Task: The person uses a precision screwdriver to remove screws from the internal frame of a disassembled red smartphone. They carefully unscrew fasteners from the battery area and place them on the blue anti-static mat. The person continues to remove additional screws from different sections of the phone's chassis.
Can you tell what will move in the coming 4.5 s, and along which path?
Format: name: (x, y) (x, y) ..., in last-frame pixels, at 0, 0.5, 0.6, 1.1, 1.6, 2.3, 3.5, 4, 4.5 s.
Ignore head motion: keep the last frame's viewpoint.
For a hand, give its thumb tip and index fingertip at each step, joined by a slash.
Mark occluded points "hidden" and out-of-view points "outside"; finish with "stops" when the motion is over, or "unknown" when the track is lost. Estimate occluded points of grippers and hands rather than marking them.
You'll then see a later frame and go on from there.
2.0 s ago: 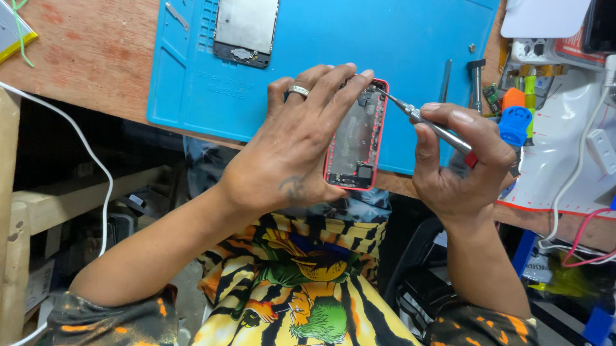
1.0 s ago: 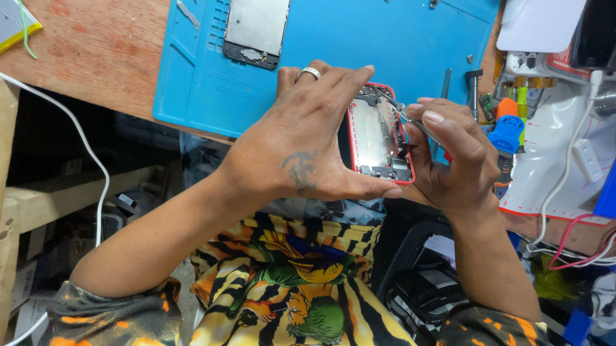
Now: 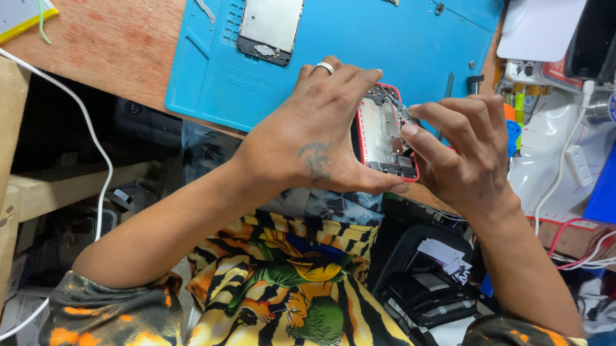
silver precision screwdriver with red cap: (416, 123) (413, 120) (417, 120) (425, 123) (430, 125) (431, 123) (418, 125) (416, 126) (416, 131)
left hand: (396, 194)/(371, 73) (393, 192)/(371, 74) (393, 192)/(371, 75) (394, 192)/(371, 74) (392, 195)/(372, 74) (386, 207)/(369, 73) (385, 204)/(366, 70) stops
right hand: (402, 131)/(411, 129) (403, 124)/(418, 124) (406, 129)/(425, 119) (404, 131)/(429, 114) (413, 118)/(439, 108) (410, 115)/(440, 106) (411, 115)/(427, 116) (410, 118)/(428, 119) (397, 131)/(404, 131)

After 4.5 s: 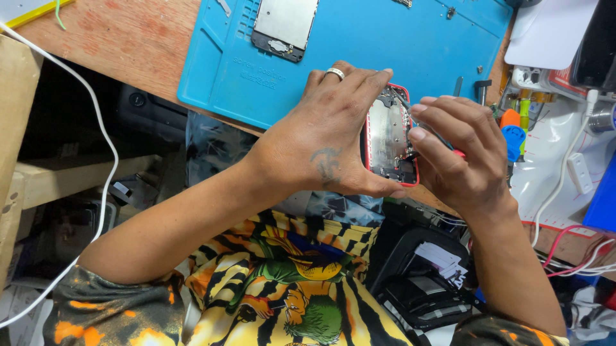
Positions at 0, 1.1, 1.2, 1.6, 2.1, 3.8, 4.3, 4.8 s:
silver precision screwdriver with red cap: (431, 132) (442, 129) (459, 126) (514, 106) (535, 123) (570, 127) (572, 127) (580, 129)
left hand: (394, 201)/(382, 70) (391, 206)/(384, 72) (374, 203)/(385, 73) (410, 126)/(418, 67) (462, 89)/(468, 74) unknown
right hand: (410, 131)/(421, 131) (428, 120)/(460, 120) (443, 119)/(485, 114) (497, 108)/(561, 101) (521, 125)/(590, 121) (564, 123)/outside (567, 127)/(615, 121) (570, 128)/(612, 118)

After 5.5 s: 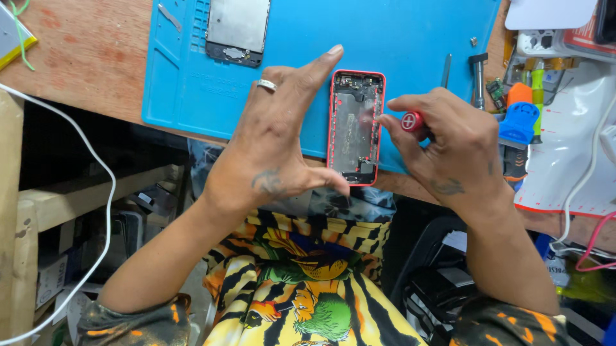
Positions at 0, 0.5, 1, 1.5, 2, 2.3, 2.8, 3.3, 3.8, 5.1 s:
silver precision screwdriver with red cap: (420, 128) (395, 121) (457, 111) (446, 74) (402, 79) (396, 80) (393, 70) (392, 81) (397, 70) (427, 64)
left hand: (350, 199)/(336, 48) (340, 212)/(335, 52) (344, 213)/(332, 50) (338, 214)/(331, 53) (338, 211)/(327, 52) (341, 212)/(326, 53) (340, 216)/(324, 55) (342, 214)/(321, 56) (339, 216)/(322, 55) (347, 201)/(323, 52)
right hand: (385, 120)/(397, 103) (364, 111)/(371, 91) (405, 89)/(420, 74) (407, 86)/(454, 49) (382, 84)/(432, 43) (375, 84)/(427, 44) (376, 89)/(419, 37) (378, 93)/(418, 40) (387, 84)/(433, 27) (407, 80)/(491, 9)

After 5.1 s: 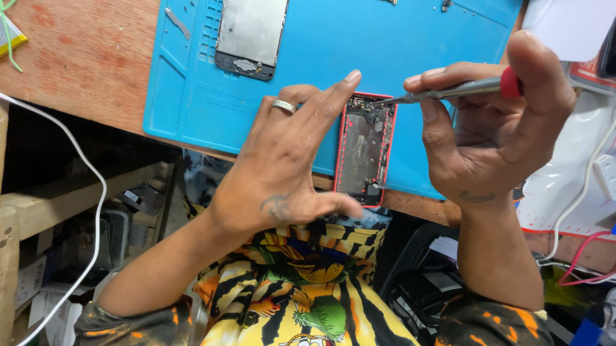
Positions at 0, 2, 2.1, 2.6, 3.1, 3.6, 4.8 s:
silver precision screwdriver with red cap: (450, 92) hidden (601, 32) (443, 118) (406, 118) (407, 114) (415, 116)
left hand: (362, 220)/(349, 75) (433, 1)/(436, 3) (415, 21)/(433, 9) (358, 143)/(362, 83) (353, 148)/(356, 89) (356, 147)/(358, 80) (364, 144)/(363, 86)
right hand: (425, 104)/(523, 50) outside outside (410, 126)/(423, 106) (369, 127)/(393, 116) (368, 122)/(391, 116) (377, 112)/(396, 114)

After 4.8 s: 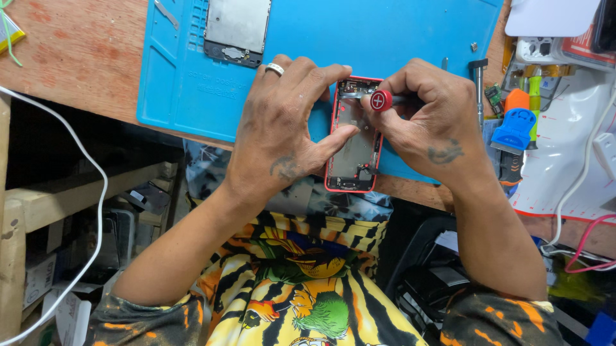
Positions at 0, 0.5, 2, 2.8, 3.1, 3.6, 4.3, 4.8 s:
silver precision screwdriver with red cap: (402, 101) (397, 102) (415, 82) stops
left hand: (352, 131)/(346, 71) (350, 132)/(343, 75) (373, 100)/(364, 93) (369, 94)/(354, 93) (375, 92)/(355, 93) (375, 92)/(357, 93) (365, 98)/(359, 95) (365, 93)/(358, 93)
right hand: (364, 99)/(383, 100) (363, 100)/(380, 102) (397, 81)/(398, 68) (400, 81)/(401, 69) (399, 80)/(402, 70) (399, 82)/(402, 72) (398, 82)/(401, 74) (399, 87)/(401, 74)

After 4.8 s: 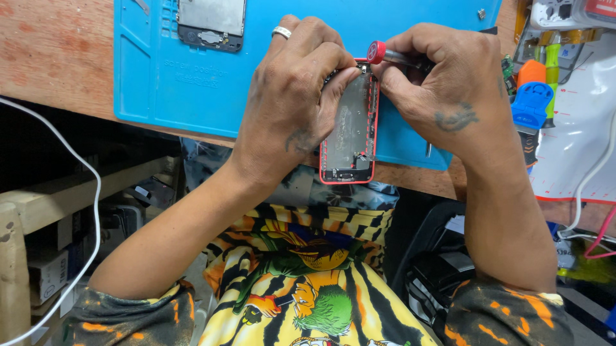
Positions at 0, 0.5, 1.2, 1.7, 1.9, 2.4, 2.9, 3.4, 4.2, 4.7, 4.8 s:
left hand: (349, 74)/(341, 74) (354, 84)/(339, 76) (343, 83)/(333, 80) (348, 88)/(342, 77) (347, 91)/(341, 80) (353, 97)/(352, 64) (350, 94)/(356, 66) (351, 92)/(355, 67) (350, 88)/(353, 68) (349, 86)/(350, 70) (353, 89)/(347, 71)
right hand: (388, 64)/(389, 50) (390, 61)/(388, 50) (384, 60)/(384, 43) stops

